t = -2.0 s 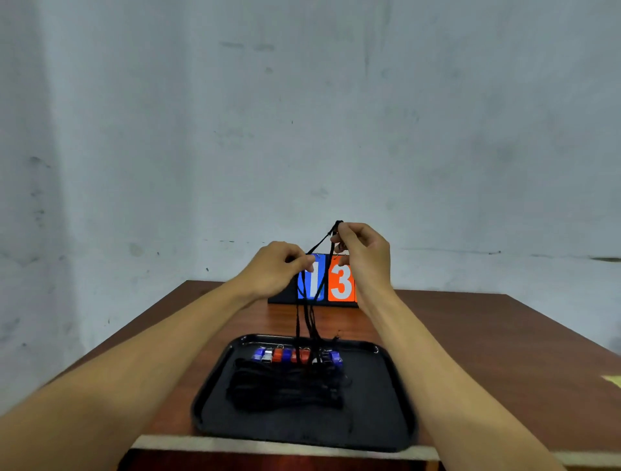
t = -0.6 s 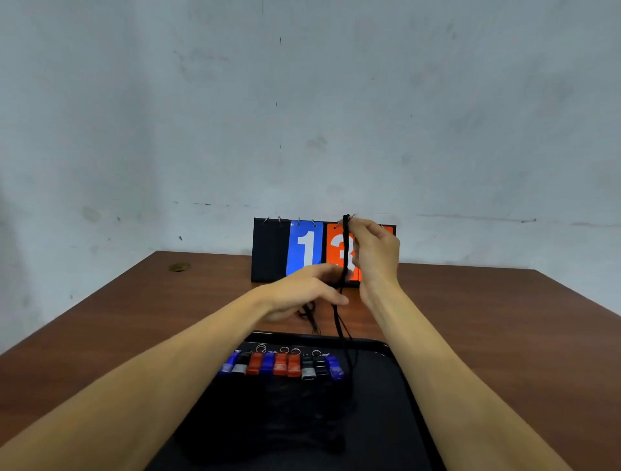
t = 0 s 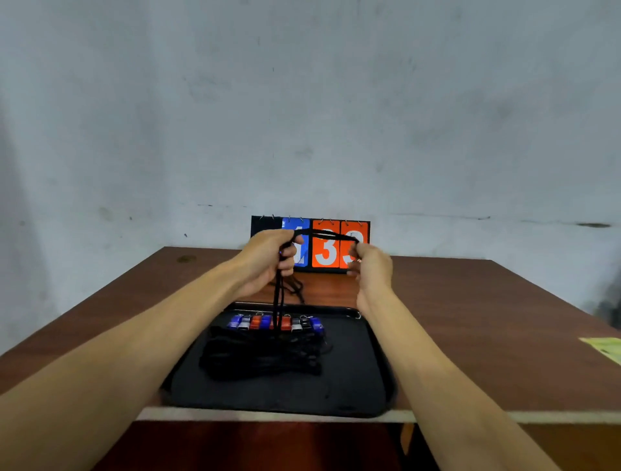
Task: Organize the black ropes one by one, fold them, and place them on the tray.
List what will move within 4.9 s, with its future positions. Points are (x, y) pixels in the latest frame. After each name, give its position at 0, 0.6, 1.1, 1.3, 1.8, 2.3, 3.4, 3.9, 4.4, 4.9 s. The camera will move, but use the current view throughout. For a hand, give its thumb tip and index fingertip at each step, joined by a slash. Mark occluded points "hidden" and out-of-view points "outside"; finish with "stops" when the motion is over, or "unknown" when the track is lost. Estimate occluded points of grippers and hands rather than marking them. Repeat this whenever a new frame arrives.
black rope: (296, 241) (271, 299) (254, 364) (253, 375) (253, 374) (259, 372) (267, 379) stops
black rope: (293, 286) (293, 286) (293, 286) (293, 286) (293, 286) (293, 286) (293, 286) (281, 277) (288, 280) (312, 279)
left hand: (292, 233)/(303, 244) (248, 245)/(266, 257) (209, 343)/(222, 351) (206, 368)/(217, 365) (198, 370)/(211, 366) (203, 371)/(210, 364) (288, 292)/(295, 293) (315, 293)/(311, 298) (301, 293)/(299, 291) (306, 256)/(309, 264)
right hand: (357, 251)/(349, 248) (289, 299)/(285, 314) (286, 376)/(288, 380) (291, 385)/(284, 378) (294, 383)/(287, 376) (307, 373)/(303, 373) (335, 293)/(330, 291) (340, 288)/(337, 287) (337, 290)/(336, 289) (318, 270)/(319, 251)

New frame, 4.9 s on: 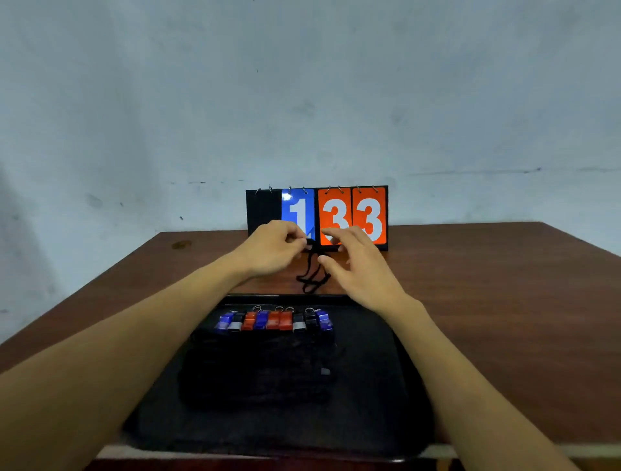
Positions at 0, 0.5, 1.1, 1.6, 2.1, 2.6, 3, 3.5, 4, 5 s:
black rope: (313, 266) (291, 226) (227, 302) (241, 309) (245, 302) (246, 301) (256, 322) (247, 362) (249, 409) (252, 395)
left hand: (303, 237)/(308, 246) (235, 179)/(250, 193) (134, 242)/(146, 262) (174, 276)/(181, 278) (223, 302)/(210, 283) (205, 329)/(207, 322) (182, 348)/(207, 349) (179, 351)/(186, 346) (177, 410)/(182, 406) (182, 391)/(188, 395)
right hand: (320, 254)/(321, 229) (274, 207)/(270, 238) (280, 294)/(282, 302) (283, 302)/(291, 309) (229, 279)/(240, 310) (261, 280)/(259, 298) (296, 298)/(297, 322) (295, 371)/(305, 377) (301, 418)/(301, 418) (311, 408)/(303, 399)

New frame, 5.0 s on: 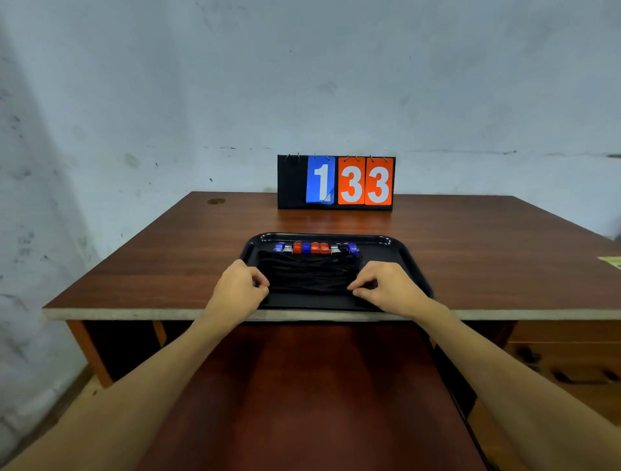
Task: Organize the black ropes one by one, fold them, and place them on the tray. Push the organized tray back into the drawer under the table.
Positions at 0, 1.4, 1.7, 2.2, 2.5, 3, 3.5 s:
black rope: (307, 285) (307, 285) (307, 285) (297, 327) (281, 395) outside (277, 464)
black rope: (308, 290) (311, 292) (311, 292) (298, 328) (285, 383) (274, 464) (282, 451)
black plastic tray: (330, 272) (325, 269) (323, 272) (314, 307) (304, 364) (296, 440) (305, 424)
left hand: (262, 283)/(267, 286) (243, 252)/(240, 257) (238, 263)/(243, 262) (208, 291)/(211, 282) (177, 344)/(189, 328) (148, 410)/(160, 393) (179, 403)/(181, 387)
right hand: (353, 292)/(347, 288) (401, 260)/(408, 261) (407, 271)/(404, 273) (421, 292)/(414, 293) (425, 337)/(434, 340) (427, 388)/(428, 395) (421, 387)/(414, 372)

